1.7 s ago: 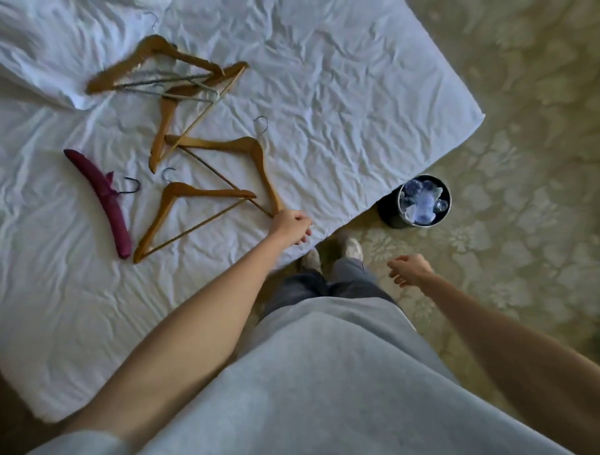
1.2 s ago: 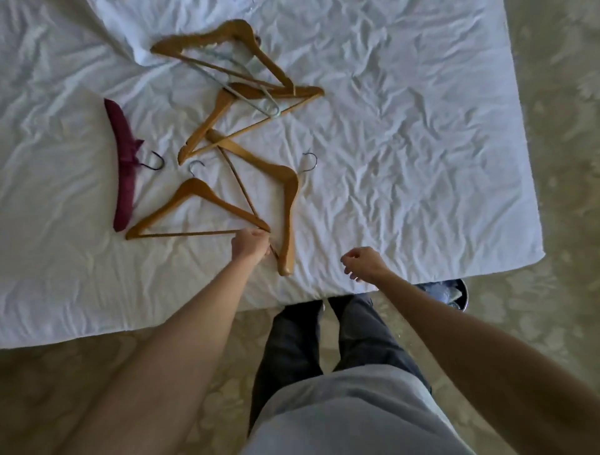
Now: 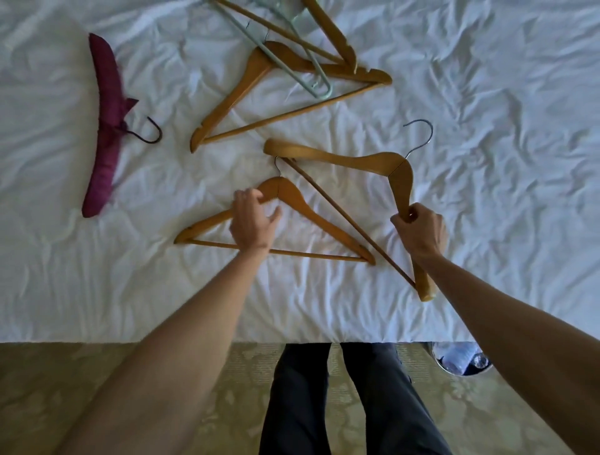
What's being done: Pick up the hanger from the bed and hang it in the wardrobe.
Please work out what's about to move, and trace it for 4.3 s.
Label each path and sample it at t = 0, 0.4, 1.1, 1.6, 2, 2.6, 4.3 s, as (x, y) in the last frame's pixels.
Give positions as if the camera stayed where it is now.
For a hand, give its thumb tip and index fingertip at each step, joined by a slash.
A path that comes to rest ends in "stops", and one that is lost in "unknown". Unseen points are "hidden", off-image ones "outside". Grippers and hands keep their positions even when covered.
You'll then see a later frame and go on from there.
slim wooden hanger: (278, 208) (279, 230) (171, 359) outside outside outside hidden
wide-shouldered wooden hanger: (375, 192) (369, 204) (297, 345) outside outside hidden hidden
left hand: (279, 208)/(262, 203) (256, 239)/(244, 242) (169, 356)/(186, 385) outside unknown
right hand: (396, 218)/(403, 223) (388, 235)/(404, 243) (271, 415)/(280, 396) outside unknown

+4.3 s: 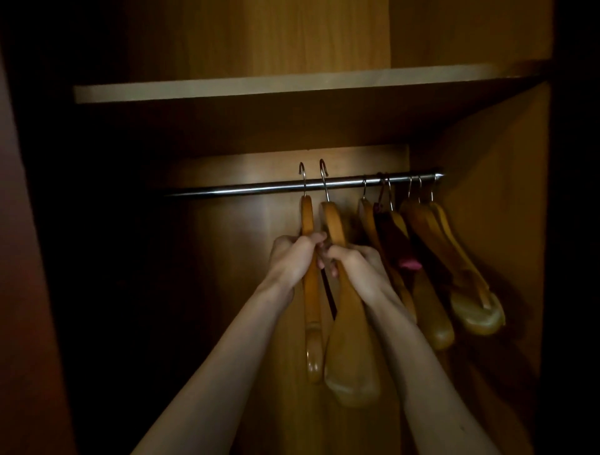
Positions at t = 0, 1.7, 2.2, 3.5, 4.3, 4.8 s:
slim wooden hanger: (310, 272) (342, 262) hidden hidden hidden hidden
wide-shouldered wooden hanger: (347, 286) (367, 278) hidden hidden hidden hidden
left hand: (323, 232)/(328, 253) (334, 300)/(333, 297) outside unknown
right hand: (326, 250)/(322, 266) (381, 332)/(378, 324) outside unknown

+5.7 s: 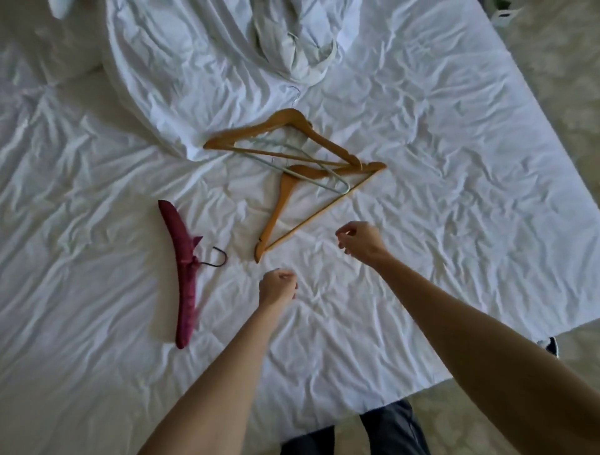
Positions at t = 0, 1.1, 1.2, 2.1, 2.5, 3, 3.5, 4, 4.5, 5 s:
slim wooden hanger: (284, 131) (272, 159) (271, 160) (189, 318) outside hidden hidden hidden hidden hidden
pale green plastic hanger: (295, 164) (303, 159) (302, 163) (293, 226) outside hidden hidden hidden hidden hidden
left hand: (290, 277)/(297, 281) (300, 163)/(289, 165) (297, 167)/(289, 172) (185, 279)/(200, 300) outside unknown
right hand: (341, 235)/(338, 237) (316, 159)/(313, 156) (310, 160)/(313, 159) (267, 217)/(269, 234) outside unknown

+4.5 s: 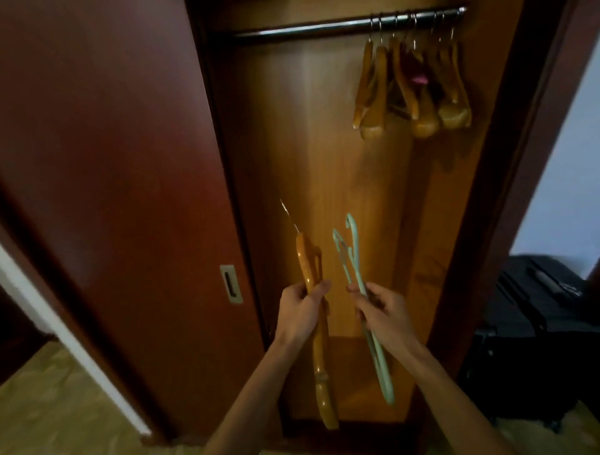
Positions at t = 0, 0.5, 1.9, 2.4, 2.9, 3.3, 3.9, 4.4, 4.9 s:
slim wooden hanger: (316, 314) (296, 150) (342, 89) (340, 94) hidden hidden hidden hidden hidden
pale green plastic hanger: (365, 305) (323, 138) (356, 70) (349, 75) hidden hidden hidden hidden hidden
left hand: (328, 280)/(330, 304) (308, 123)/(310, 142) (352, 73)/(356, 83) (334, 147)/(340, 149) (347, 310)/(347, 315) (332, 366)/(327, 371) outside outside outside
right hand: (352, 293)/(345, 290) (318, 127)/(314, 139) (352, 68)/(355, 76) (350, 127)/(347, 129) (369, 327)/(369, 331) (399, 428)/(395, 437) outside outside unknown

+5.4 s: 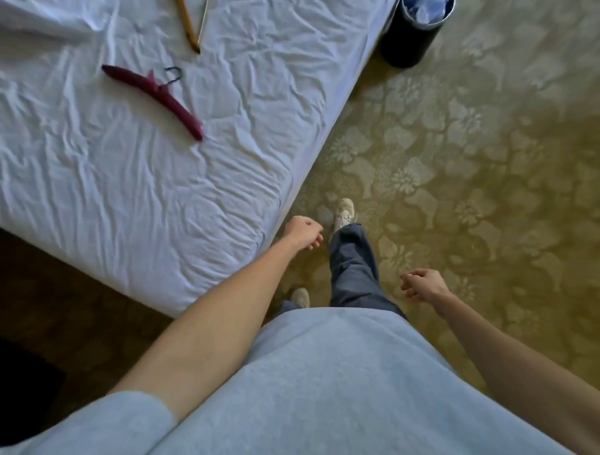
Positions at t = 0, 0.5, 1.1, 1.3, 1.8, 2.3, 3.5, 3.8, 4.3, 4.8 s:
slim wooden hanger: (192, 26) (192, 26) (192, 26) (192, 26) (192, 26) (203, 3) (203, 30) (237, 148) (320, 420) outside
maroon padded hanger: (157, 93) (157, 93) (157, 93) (157, 93) (157, 93) (162, 98) (198, 18) (286, 129) outside outside
left hand: (318, 228)/(322, 233) (299, 153)/(305, 159) (269, 67)/(277, 66) (262, 48)/(270, 48) (184, 61)/(185, 74) (174, 93)/(166, 103) outside (257, 106)/(269, 105) outside outside
right hand: (408, 279)/(403, 282) (370, 99)/(367, 108) (318, 6)/(318, 17) outside/(309, 6) outside/(205, 0) outside outside (217, 92)/(237, 89) outside outside

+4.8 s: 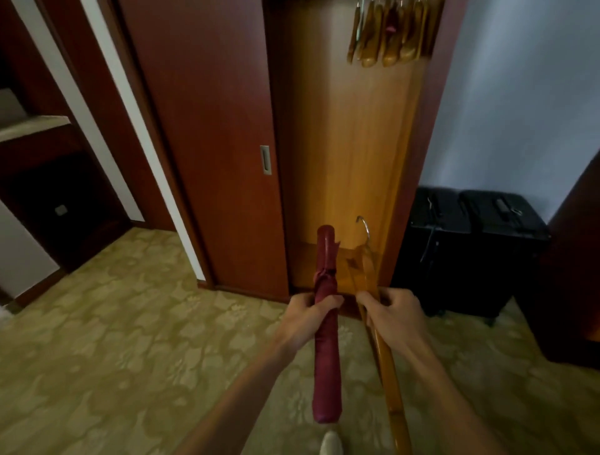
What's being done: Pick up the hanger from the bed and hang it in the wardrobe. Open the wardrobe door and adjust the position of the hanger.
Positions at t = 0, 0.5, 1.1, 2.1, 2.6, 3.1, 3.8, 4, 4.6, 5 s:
slim wooden hanger: (380, 338) (330, 185) (303, 103) (345, 30) (354, 36) (340, 24) hidden hidden hidden hidden
maroon padded hanger: (326, 314) (307, 180) (295, 99) (333, 26) (344, 29) (337, 26) hidden hidden hidden hidden
left hand: (343, 298)/(340, 309) (315, 168)/(315, 177) (300, 87)/(302, 96) (336, 12)/(335, 18) (346, 16)/(345, 21) (342, 38)/(342, 44) (285, 135)/(281, 140) (274, 141)/(268, 143) (268, 149)/(269, 150) (273, 148)/(269, 149)
right hand: (357, 295)/(364, 317) (320, 166)/(322, 177) (302, 88)/(302, 96) (341, 11)/(343, 20) (347, 15)/(352, 25) (341, 44)/(345, 39) (283, 155)/(284, 159) (268, 161)/(273, 167) (273, 159)/(280, 166) (272, 160)/(284, 166)

